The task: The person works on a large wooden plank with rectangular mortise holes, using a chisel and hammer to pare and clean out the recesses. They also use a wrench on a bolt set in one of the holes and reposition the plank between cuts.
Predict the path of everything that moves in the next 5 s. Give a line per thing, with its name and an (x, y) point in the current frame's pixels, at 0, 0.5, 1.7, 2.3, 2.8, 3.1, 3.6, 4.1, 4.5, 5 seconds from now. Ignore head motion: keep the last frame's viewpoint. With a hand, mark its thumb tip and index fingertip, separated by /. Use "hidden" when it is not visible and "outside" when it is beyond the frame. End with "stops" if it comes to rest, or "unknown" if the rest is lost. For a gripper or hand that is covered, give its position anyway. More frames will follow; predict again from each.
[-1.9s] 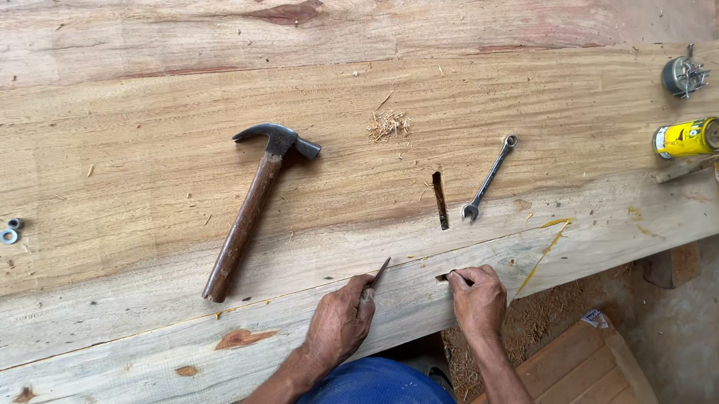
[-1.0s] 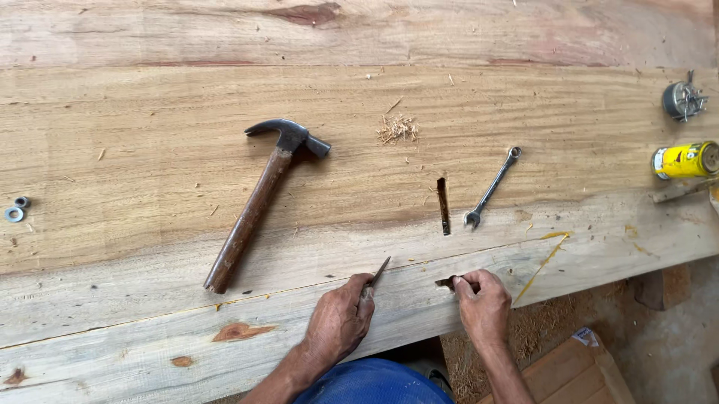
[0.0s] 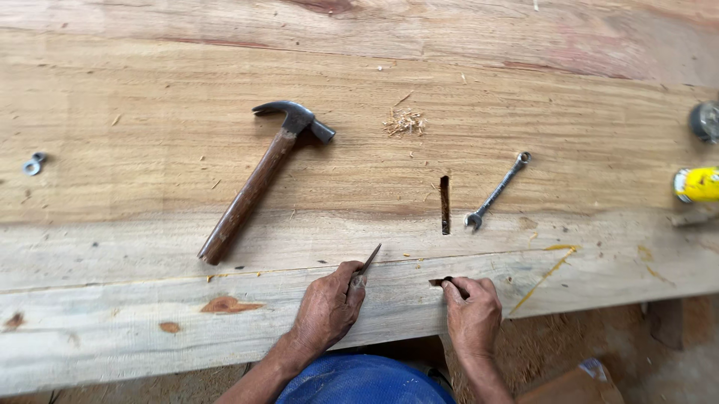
claw hammer with wooden handle: (264, 168) (264, 168) (264, 168) (264, 168) (264, 168) (264, 168) (262, 174) (328, 212) (271, 287) (310, 297)
steel combination wrench: (498, 192) (498, 192) (498, 192) (498, 192) (498, 192) (498, 192) (497, 179) (508, 188) (520, 190) (520, 190)
thin dark metal chisel: (363, 268) (361, 263) (421, 278) (433, 279) (414, 220) (354, 219) (354, 219) (354, 219) (333, 225) (457, 198)
left hand: (363, 280)/(361, 267) (352, 273)/(343, 258) (386, 275)/(392, 282) (410, 282)/(404, 282) (385, 223)/(382, 223) (296, 191)/(285, 188) (261, 178)/(244, 188) (333, 208)/(325, 215) (296, 278)/(285, 285) (332, 293)/(328, 301)
right hand: (448, 285)/(455, 281) (435, 276)/(440, 276) (481, 312)/(481, 306) (460, 319)/(450, 315) (458, 291)/(449, 289) (472, 267)/(466, 268) (481, 189)/(474, 186) (487, 188)/(492, 188) (332, 210)/(342, 211) (439, 193)/(432, 174)

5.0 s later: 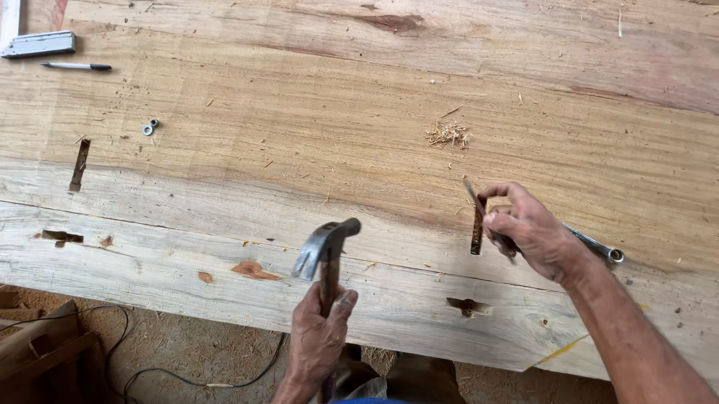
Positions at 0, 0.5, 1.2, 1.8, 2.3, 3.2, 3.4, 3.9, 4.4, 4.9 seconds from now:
claw hammer with wooden handle: (328, 290) (391, 287) (488, 255) (495, 250) (478, 248) (349, 237) stops
thin dark metal chisel: (489, 219) (520, 222) hidden hidden hidden (514, 312) (527, 320) (435, 300) (441, 292) (432, 305)
left hand: (352, 295)/(348, 304) (415, 298)/(405, 268) (470, 287)/(450, 274) (486, 280)/(463, 256) (462, 279)/(442, 277) (400, 263)/(397, 242) (473, 335)/(477, 306) (398, 297)/(382, 304) (409, 282)/(398, 278) (410, 313)/(401, 310)
right hand: (480, 219)/(477, 201) (498, 216)/(492, 227) (481, 239)/(474, 234) (480, 241)/(472, 241) (479, 237)/(475, 238) (496, 310)/(483, 313) (498, 311)/(481, 311) (462, 323)/(463, 301) (466, 328)/(463, 310) (462, 316)/(473, 308)

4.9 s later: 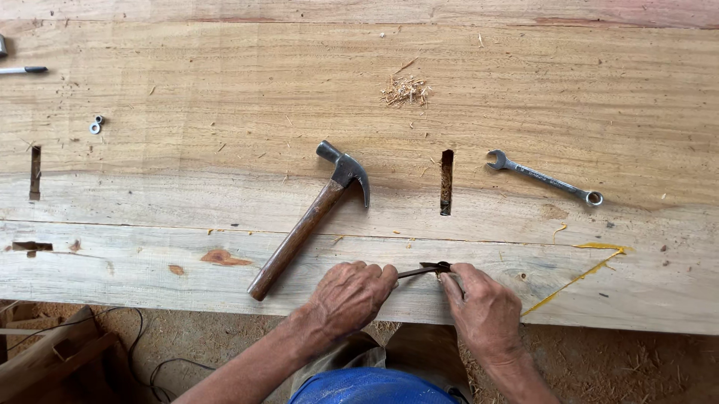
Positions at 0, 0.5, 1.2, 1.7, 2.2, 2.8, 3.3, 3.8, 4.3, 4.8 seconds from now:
thin dark metal chisel: (401, 274) (403, 271) (409, 277) (415, 279) (405, 280) (378, 261) (425, 313) (433, 312) (436, 307) (429, 305)
left hand: (389, 284)/(380, 282) (392, 281)/(382, 282) (401, 290)/(390, 290) (399, 292)/(391, 299) (403, 291)/(390, 299) (371, 282)/(361, 282) (412, 335)/(407, 327) (424, 334)/(422, 331) (432, 323)/(436, 330) (429, 334)/(418, 310)
right hand: (444, 282)/(455, 272) (452, 273)/(466, 254) (450, 268)/(459, 246) (447, 267)/(461, 244) (453, 271)/(467, 257) (471, 291)/(466, 279) (461, 289)/(464, 276) (456, 282)/(452, 269) (470, 281)/(469, 267) (455, 290)/(457, 271)

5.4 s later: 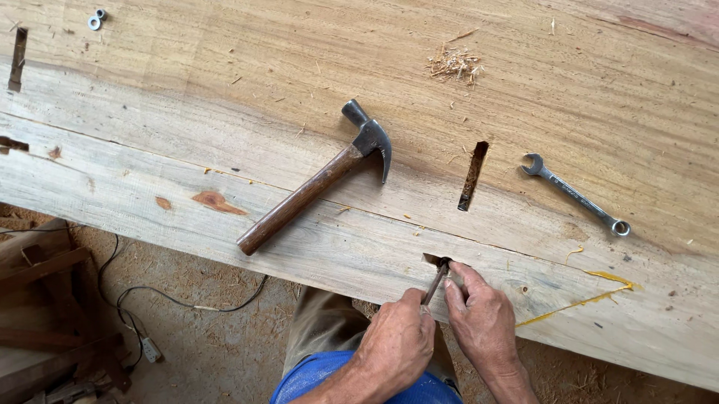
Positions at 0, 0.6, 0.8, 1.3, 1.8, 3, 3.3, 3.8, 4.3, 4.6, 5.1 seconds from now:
thin dark metal chisel: (429, 294) (414, 259) (411, 265) (415, 261) (425, 290) (424, 296) (425, 297) (427, 295) (429, 291) stops
left hand: (428, 315)/(420, 301) (416, 261)/(417, 267) (406, 263)/(414, 265) (421, 252)/(425, 265) (421, 305)/(420, 284) (419, 312)/(417, 300) (418, 315)/(416, 304) (428, 307)/(426, 298) (423, 299)/(424, 296) (424, 299)/(436, 301) (427, 302)/(437, 299)
right hand: (448, 285)/(456, 266) (437, 286)/(446, 261) (441, 287)/(444, 264) (445, 288)/(442, 265) (443, 296)/(452, 268) (440, 294)/(459, 268) (443, 294)/(460, 268) (439, 295)/(457, 266) (436, 293)/(452, 263) stops

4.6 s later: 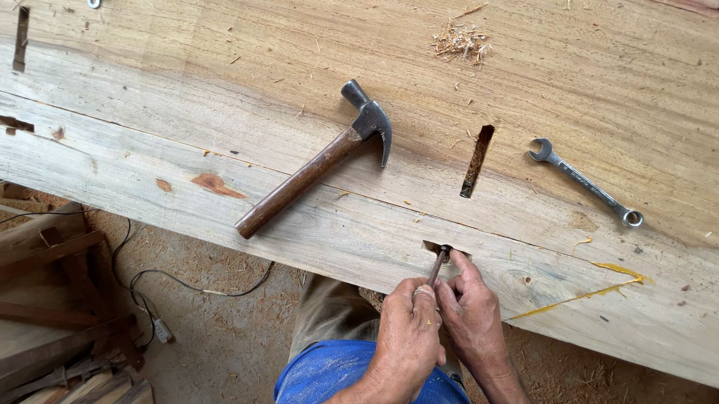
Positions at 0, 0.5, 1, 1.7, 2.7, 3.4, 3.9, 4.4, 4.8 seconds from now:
thin dark metal chisel: (431, 279) (433, 279) (432, 279) (431, 279) (429, 278) (417, 286) (385, 227) (384, 223) (383, 221)
left hand: (427, 289)/(440, 291) (430, 291)/(440, 288) (430, 289)/(440, 287) (429, 289)/(439, 286) (430, 291)/(439, 292) (415, 304)/(421, 298) (364, 271)/(371, 232) (349, 251)/(354, 242) (346, 251)/(360, 235)
right hand: (439, 283)/(457, 253) (439, 280)/(454, 252) (442, 276)/(457, 249) (443, 275)/(455, 254) (450, 276)/(460, 256) (447, 274)/(467, 262) (439, 271)/(455, 262) (442, 267)/(461, 259) (441, 278)/(455, 275)

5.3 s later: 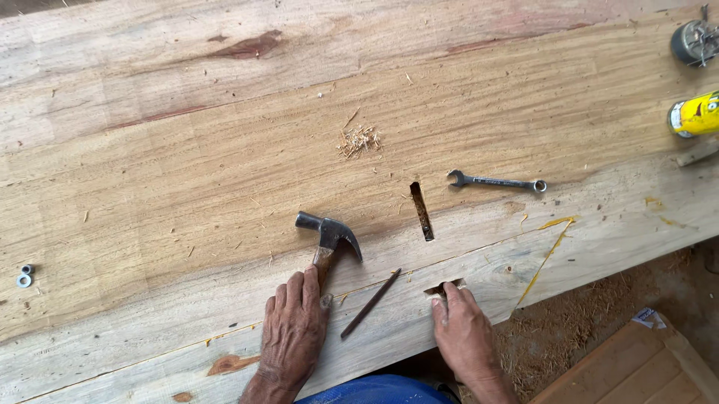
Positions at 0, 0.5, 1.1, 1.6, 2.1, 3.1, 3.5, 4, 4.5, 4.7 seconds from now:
claw hammer with wooden handle: (311, 286) (309, 281) (303, 286) (343, 275) (376, 180) (375, 165) (382, 202) (306, 248) (290, 260) (290, 260)
steel combination wrench: (497, 182) (492, 179) (464, 193) (462, 215) (456, 237) (459, 233) (460, 230) (503, 233) (499, 223) (499, 223)
left hand: (325, 309)/(311, 264) (312, 295)/(303, 255) (329, 280)/(313, 281) (366, 270)/(354, 269) (403, 189)/(392, 189) (399, 182)/(394, 180) (404, 207)/(396, 205) (331, 229)/(327, 218) (315, 244)/(299, 229) (317, 243)/(301, 229)
right hand: (436, 301)/(449, 282) (483, 194)/(487, 174) (454, 184)/(453, 176) (475, 197)/(461, 208) (459, 233)/(448, 244) (464, 223)/(451, 238) (464, 215)/(455, 237) (447, 237)/(467, 219) (444, 288)/(448, 215) (453, 282)/(456, 216)

